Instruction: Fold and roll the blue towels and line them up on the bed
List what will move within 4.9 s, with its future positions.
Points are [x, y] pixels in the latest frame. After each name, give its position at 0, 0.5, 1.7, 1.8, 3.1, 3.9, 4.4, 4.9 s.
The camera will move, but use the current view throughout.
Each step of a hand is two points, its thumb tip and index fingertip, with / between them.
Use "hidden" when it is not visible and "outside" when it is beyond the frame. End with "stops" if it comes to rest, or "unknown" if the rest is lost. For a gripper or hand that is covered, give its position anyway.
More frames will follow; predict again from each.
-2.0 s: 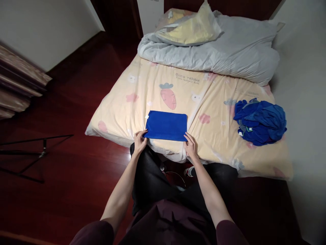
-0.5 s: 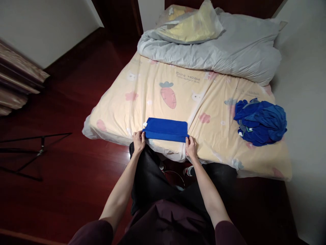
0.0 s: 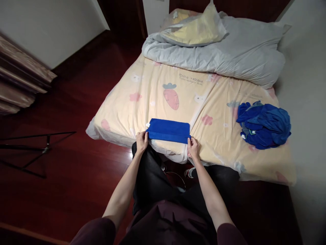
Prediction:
left hand: [147, 133]/[148, 131] [147, 133]/[147, 128] [149, 138]/[151, 130] [149, 137]/[151, 130] [145, 132]/[146, 129] [148, 129]/[148, 129] [160, 137]/[160, 140] unknown
right hand: [189, 139]/[188, 141] [189, 139]/[190, 135] [188, 144]/[188, 135] [188, 144]/[188, 135] [189, 139]/[190, 137] [188, 140]/[187, 139] [187, 141]/[186, 139] [187, 145]/[187, 139]

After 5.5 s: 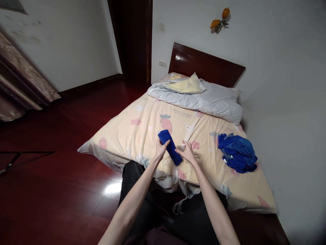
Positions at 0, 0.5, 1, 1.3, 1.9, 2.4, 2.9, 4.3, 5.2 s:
dark blue towel: [170, 147] [175, 143] [163, 131] [154, 126] [131, 115] [129, 118] [128, 118] [134, 121] [134, 121]
lighter blue towel: [242, 147] [242, 147] [242, 147] [242, 147] [242, 147] hidden hidden [235, 147] [252, 137]
left hand: [169, 140]/[165, 137] [180, 143]/[175, 135] [164, 146]/[161, 139] [154, 140]/[151, 136] [131, 129]/[128, 125] [130, 130]/[127, 128] [131, 131]/[125, 124] [213, 228]/[216, 232] [232, 157]/[230, 148]
right hand: [176, 151]/[180, 143] [169, 137]/[172, 135] [157, 119]/[162, 118] [145, 121]/[151, 119] [120, 109]/[127, 107] [117, 113]/[123, 112] [115, 114]/[125, 110] [248, 160]/[256, 157] [290, 118]/[280, 115]

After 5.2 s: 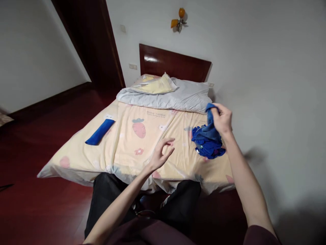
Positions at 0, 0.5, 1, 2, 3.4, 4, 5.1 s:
lighter blue towel: [210, 126] [151, 170] [128, 149] [138, 148] [147, 145] [148, 149] [146, 151]
left hand: [173, 149]/[174, 142] [143, 150]/[151, 150] [94, 126]/[101, 125] [63, 133]/[70, 131] [100, 147]/[103, 145] [101, 163]/[104, 163] [142, 155]/[143, 149]
right hand: [212, 108]/[208, 106] [158, 159]/[156, 156] [169, 162]/[165, 161] [196, 150]/[197, 151] [187, 154]/[186, 154] [186, 166]/[184, 167] [144, 155]/[146, 149]

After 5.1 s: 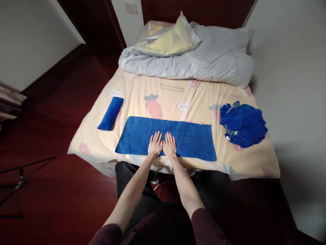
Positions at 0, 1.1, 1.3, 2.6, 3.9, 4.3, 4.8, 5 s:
left hand: [162, 142]/[162, 134] [135, 141]/[131, 133] [133, 140]/[129, 133] [139, 126]/[134, 121] [139, 127]/[137, 120] [141, 135]/[138, 127] [143, 147]/[142, 140] [154, 156]/[157, 152]
right hand: [164, 142]/[166, 134] [199, 142]/[204, 136] [202, 142]/[208, 137] [202, 141]/[208, 136] [201, 131]/[206, 126] [198, 140]/[199, 133] [200, 155]/[200, 148] [193, 160]/[189, 156]

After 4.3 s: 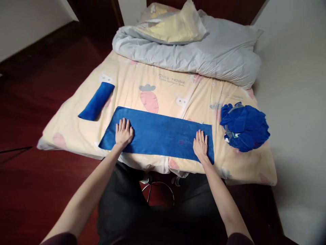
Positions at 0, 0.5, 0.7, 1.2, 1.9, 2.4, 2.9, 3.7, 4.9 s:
lighter blue towel: [159, 135] [159, 135] [159, 135] [159, 135] [159, 135] [159, 135] [159, 135] [161, 134] [169, 129]
left hand: [132, 129]/[129, 120] [132, 143]/[132, 135] [145, 155]/[149, 151] [148, 151]/[153, 147] [154, 157]/[156, 155] [164, 163]/[166, 162] [166, 155]/[169, 155] [163, 157]/[165, 152] [139, 140]/[138, 155]
right hand: [195, 140]/[197, 132] [197, 157]/[197, 149] [188, 162]/[185, 157] [186, 156]/[183, 152] [183, 158]/[181, 157] [174, 159]/[173, 159] [175, 156]/[174, 158] [166, 118]/[167, 116] [194, 77]/[200, 80]

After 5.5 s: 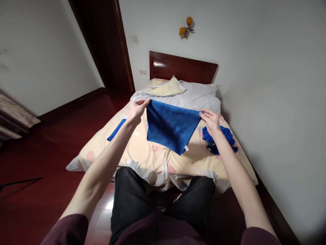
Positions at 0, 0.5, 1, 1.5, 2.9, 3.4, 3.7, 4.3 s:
lighter blue towel: [172, 125] [173, 129] [169, 145] [166, 146] [166, 147] [166, 151] stops
left hand: [152, 98]/[148, 102] [151, 105]/[149, 106] [145, 121]/[144, 125] [152, 120]/[148, 122] [149, 157]/[148, 160] [152, 164]/[144, 167] [155, 154]/[148, 157] [157, 136]/[157, 135]
right hand: [198, 113]/[201, 111] [202, 118]/[205, 117] [205, 136]/[206, 134] [195, 132]/[196, 129] [181, 162]/[184, 164] [180, 168]/[185, 168] [180, 161]/[183, 161] [178, 137]/[180, 139]

